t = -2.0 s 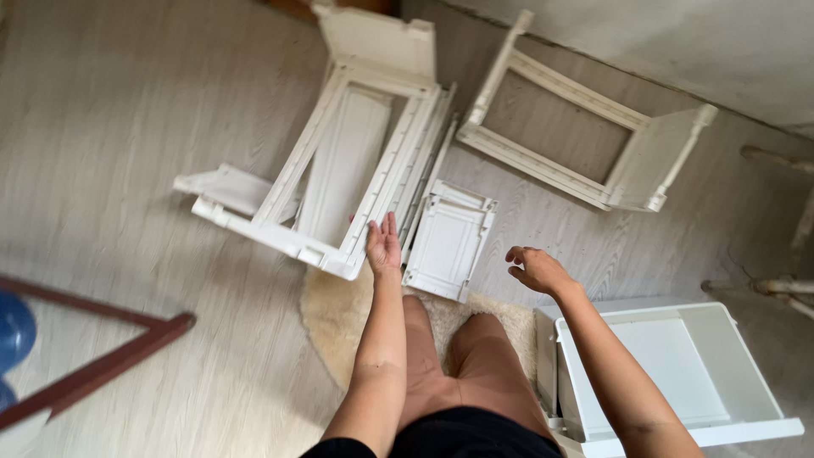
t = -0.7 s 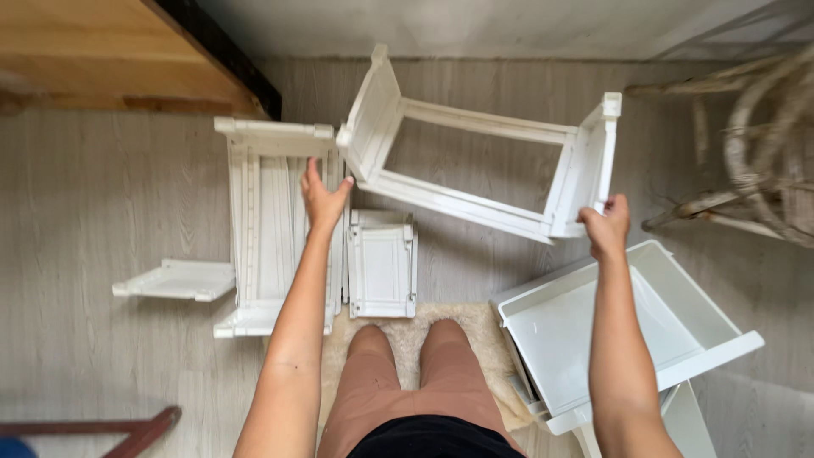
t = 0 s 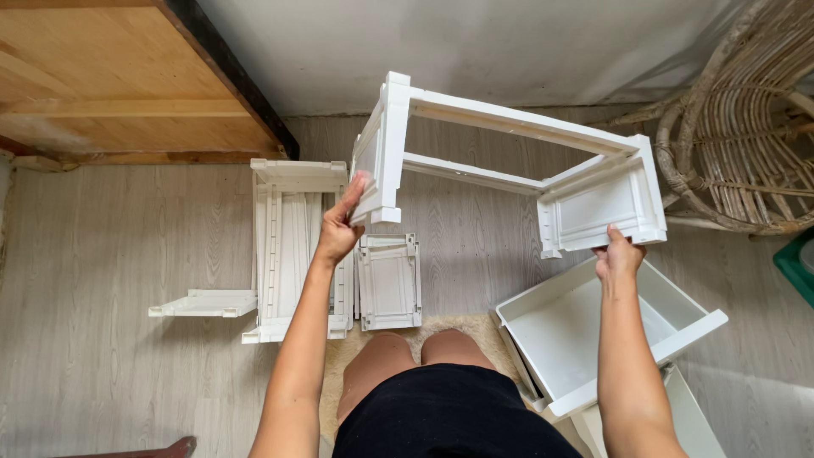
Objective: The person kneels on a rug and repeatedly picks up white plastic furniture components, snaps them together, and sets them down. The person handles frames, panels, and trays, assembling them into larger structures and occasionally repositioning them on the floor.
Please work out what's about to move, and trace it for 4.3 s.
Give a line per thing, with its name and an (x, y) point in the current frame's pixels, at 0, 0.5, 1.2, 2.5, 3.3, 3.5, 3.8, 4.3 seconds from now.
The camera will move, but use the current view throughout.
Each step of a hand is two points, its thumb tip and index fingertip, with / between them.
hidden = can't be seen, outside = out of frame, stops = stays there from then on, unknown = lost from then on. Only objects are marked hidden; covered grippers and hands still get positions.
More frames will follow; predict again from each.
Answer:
white plastic side panel: (380, 150) (357, 160) (392, 221) (424, 256) (416, 257) (407, 269) (399, 234) (409, 201)
white plastic side panel: (600, 204) (608, 202) (590, 170) (630, 374) (594, 367) (587, 363) (591, 309) (577, 318)
long white plastic rail: (471, 173) (459, 193) (522, 245) (553, 301) (549, 282) (548, 274) (519, 243) (525, 285)
long white plastic rail: (521, 122) (494, 121) (466, 193) (491, 374) (481, 363) (478, 362) (466, 327) (449, 310)
left hand: (365, 223)/(364, 185) (345, 217)/(341, 180) (378, 194)/(380, 200) (443, 266)/(455, 225) (455, 267)/(451, 198) (447, 258)/(456, 207) (430, 235)/(431, 196) (455, 254)/(463, 213)
right hand: (607, 227)/(623, 218) (624, 215)/(635, 208) (439, 303)/(421, 266) (471, 283)/(474, 268) (475, 260)/(472, 250) (458, 243)/(465, 223) (533, 200)/(528, 207) (456, 257)/(460, 235)

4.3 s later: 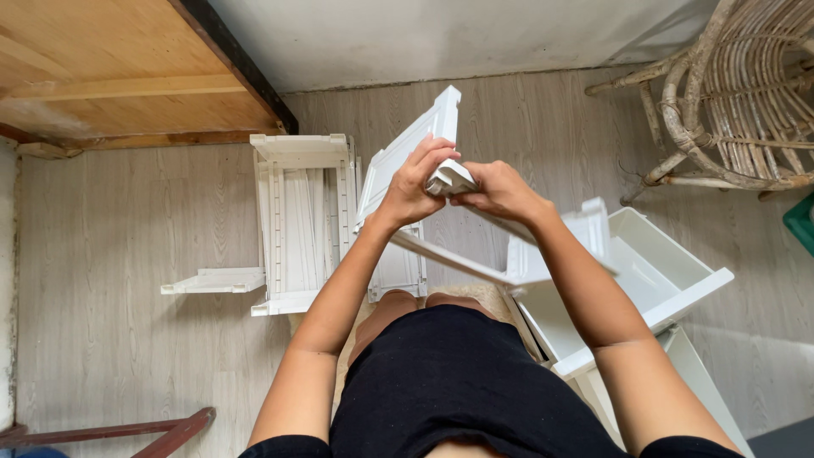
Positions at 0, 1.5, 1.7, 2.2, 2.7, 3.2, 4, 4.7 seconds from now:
white plastic side panel: (404, 159) (421, 220) (407, 218) (390, 221) (388, 213) (359, 207) (367, 182) (426, 187)
white plastic side panel: (572, 248) (630, 211) (617, 173) (607, 177) (617, 170) (566, 177) (632, 159) (606, 286)
long white plastic rail: (521, 229) (564, 215) (559, 185) (550, 186) (555, 181) (488, 176) (500, 132) (450, 180)
long white plastic rail: (448, 258) (504, 281) (494, 255) (485, 263) (488, 258) (459, 250) (489, 237) (483, 292)
left hand: (451, 200)/(456, 154) (444, 237)/(450, 151) (449, 218)/(437, 186) (437, 197)/(419, 184) (433, 182)/(417, 175) (408, 184)/(401, 177) (374, 145)/(377, 118) (527, 237)/(552, 207)
right hand: (452, 203)/(456, 181) (459, 225)/(467, 205) (457, 215)/(466, 190) (445, 207)/(458, 185) (440, 198)/(456, 177) (509, 164)/(514, 130) (623, 149)/(681, 119) (572, 251)/(579, 195)

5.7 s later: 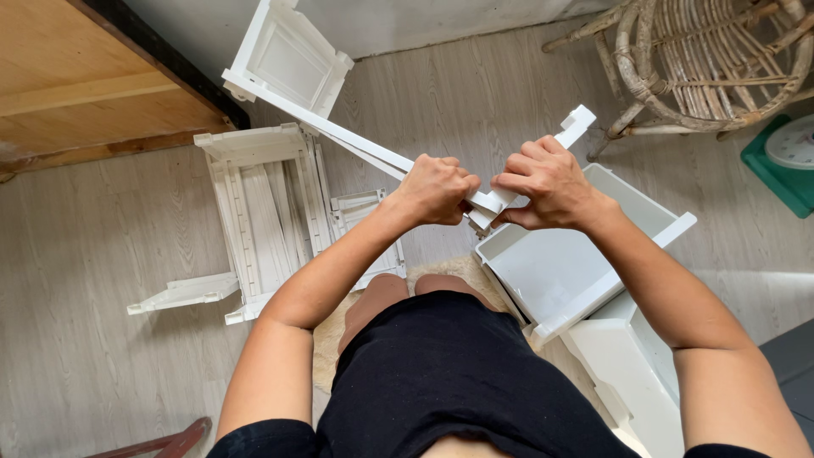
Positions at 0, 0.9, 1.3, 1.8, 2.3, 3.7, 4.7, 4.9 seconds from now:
white plastic side panel: (290, 57) (317, 25) (327, 13) (389, 40) (362, 128) (357, 123) (350, 137) (349, 136)
white plastic side panel: (541, 163) (541, 146) (522, 140) (522, 167) (513, 105) (507, 95) (503, 76) (503, 80)
long white plastic rail: (362, 149) (378, 65) (368, 129) (413, 144) (435, 159) (449, 158) (454, 145) (453, 149)
long white plastic rail: (382, 160) (435, 70) (438, 101) (467, 104) (431, 93) (421, 109) stops
left hand: (459, 201)/(460, 193) (458, 171)/(452, 170) (456, 189)/(463, 176) (390, 181)/(409, 148) (360, 185)/(328, 166) (361, 140)/(340, 112) (367, 172)/(357, 175) (365, 171)/(354, 173)
right hand: (500, 212)/(500, 186) (488, 182)/(487, 181) (584, 122)/(642, 84) (534, 175)/(551, 157) (497, 132)/(498, 121) (378, 177)/(372, 159) (394, 177)/(382, 165) (394, 178)/(381, 165)

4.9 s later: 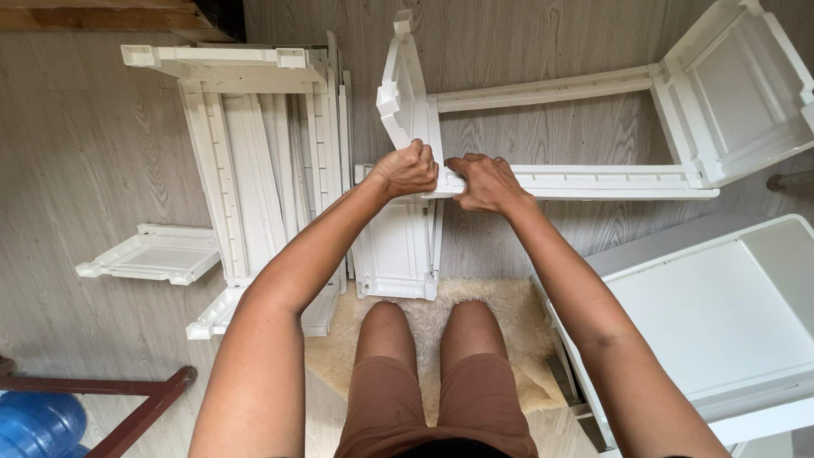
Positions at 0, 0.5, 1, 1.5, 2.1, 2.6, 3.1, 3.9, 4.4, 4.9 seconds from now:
white plastic side panel: (410, 102) (407, 102) (404, 104) (407, 104) (413, 49) (384, 31) (368, 21) (361, 40) (354, 39) (370, 42)
white plastic side panel: (735, 95) (737, 106) (731, 111) (729, 128) (700, 124) (653, 131) (646, 122) (654, 137) (657, 141) (681, 138)
long white plastic rail: (575, 182) (573, 188) (567, 191) (566, 203) (518, 165) (480, 138) (462, 140) (468, 155) (468, 153) (467, 163)
long white plastic rail: (544, 92) (545, 97) (543, 99) (543, 107) (554, 53) (535, 29) (522, 40) (514, 48) (512, 44) (534, 36)
left hand: (423, 166)/(407, 171) (420, 163)/(404, 170) (420, 164)/(406, 168) (412, 155)/(397, 162) (400, 133)/(403, 112) (494, 181)/(519, 149) (547, 202)/(557, 178) (558, 200)/(563, 190) (558, 204)/(563, 192) (541, 214)/(553, 200)
right hand: (464, 198)/(449, 167) (468, 199)/(449, 166) (467, 200)/(448, 168) (466, 205)/(445, 164) (483, 181)/(496, 162) (587, 181)/(600, 182) (593, 188)/(605, 185) (596, 206)/(604, 193) (597, 210)/(607, 192) (617, 203)/(624, 194)

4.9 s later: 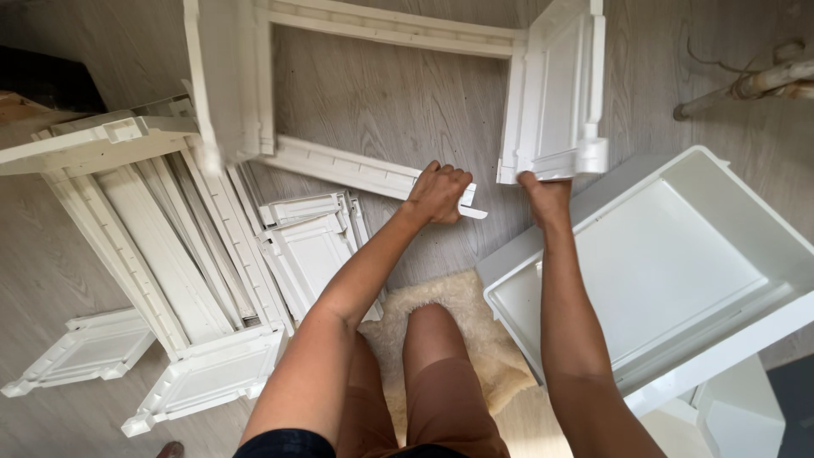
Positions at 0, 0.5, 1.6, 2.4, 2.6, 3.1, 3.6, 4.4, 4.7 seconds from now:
white plastic side panel: (229, 79) (257, 68) (261, 77) (261, 77) (261, 77) (231, 119) (198, 220) outside (8, 155)
white plastic side panel: (555, 95) (538, 88) (499, 125) (499, 125) (499, 125) (512, 227) (569, 311) (508, 392) (510, 390)
long white plastic rail: (362, 174) (373, 220) (217, 260) (218, 213) hidden hidden hidden hidden hidden
long white plastic rail: (392, 28) (402, 27) (394, 39) (394, 39) (394, 39) (397, 76) (351, 156) (254, 120) (252, 124)
left hand: (453, 203)/(459, 186) (475, 232)/(476, 204) (256, 150)/(177, 144) (261, 235)/(230, 197) (333, 213)/(322, 169) (435, 155)/(454, 71) (530, 207)/(533, 212) (482, 258)/(486, 256) (477, 256)/(485, 254)
right hand: (517, 173)/(524, 162) (494, 167)/(511, 156) (306, 275)/(298, 235) (435, 179)/(437, 159) (547, 130)/(584, 110) (513, 273)/(529, 236) (599, 310)/(660, 228) (531, 314)/(504, 278) (526, 311)/(497, 277)

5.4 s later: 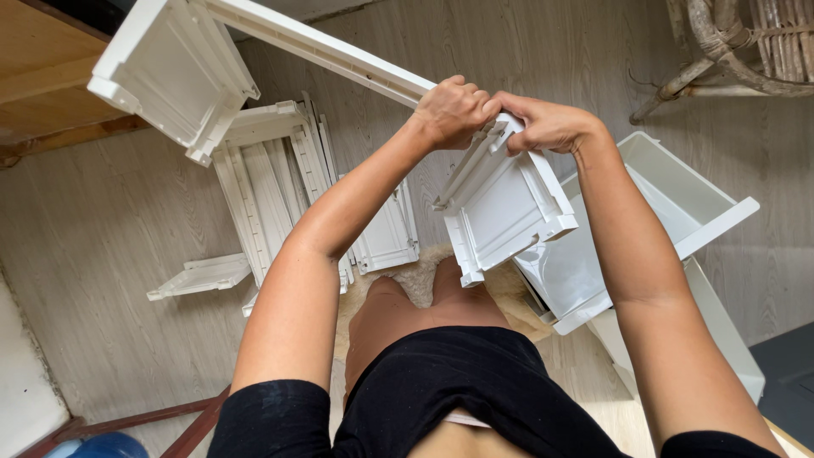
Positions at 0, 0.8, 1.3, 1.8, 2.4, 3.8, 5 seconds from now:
white plastic side panel: (175, 79) (235, 46) (324, 60) (309, 40) (357, 102) (392, 221) (390, 221)
white plastic side panel: (505, 206) (488, 175) (372, 196) (308, 216) stops
long white plastic rail: (337, 57) (378, 34) (368, 61) (391, 94) (490, 130) (621, 186) (600, 139)
left hand: (474, 114)/(479, 110) (460, 89)/(459, 87) (375, 106)/(372, 94) (415, 210)/(422, 208) (364, 113)/(329, 9) (383, 197)/(406, 162) (365, 204)/(406, 157)
right hand: (510, 149)/(488, 124) (509, 139)/(501, 111) (422, 185)/(422, 162) (437, 104)/(429, 108) (449, 138)/(437, 102) (440, 214)/(438, 203) (425, 196)/(426, 185)

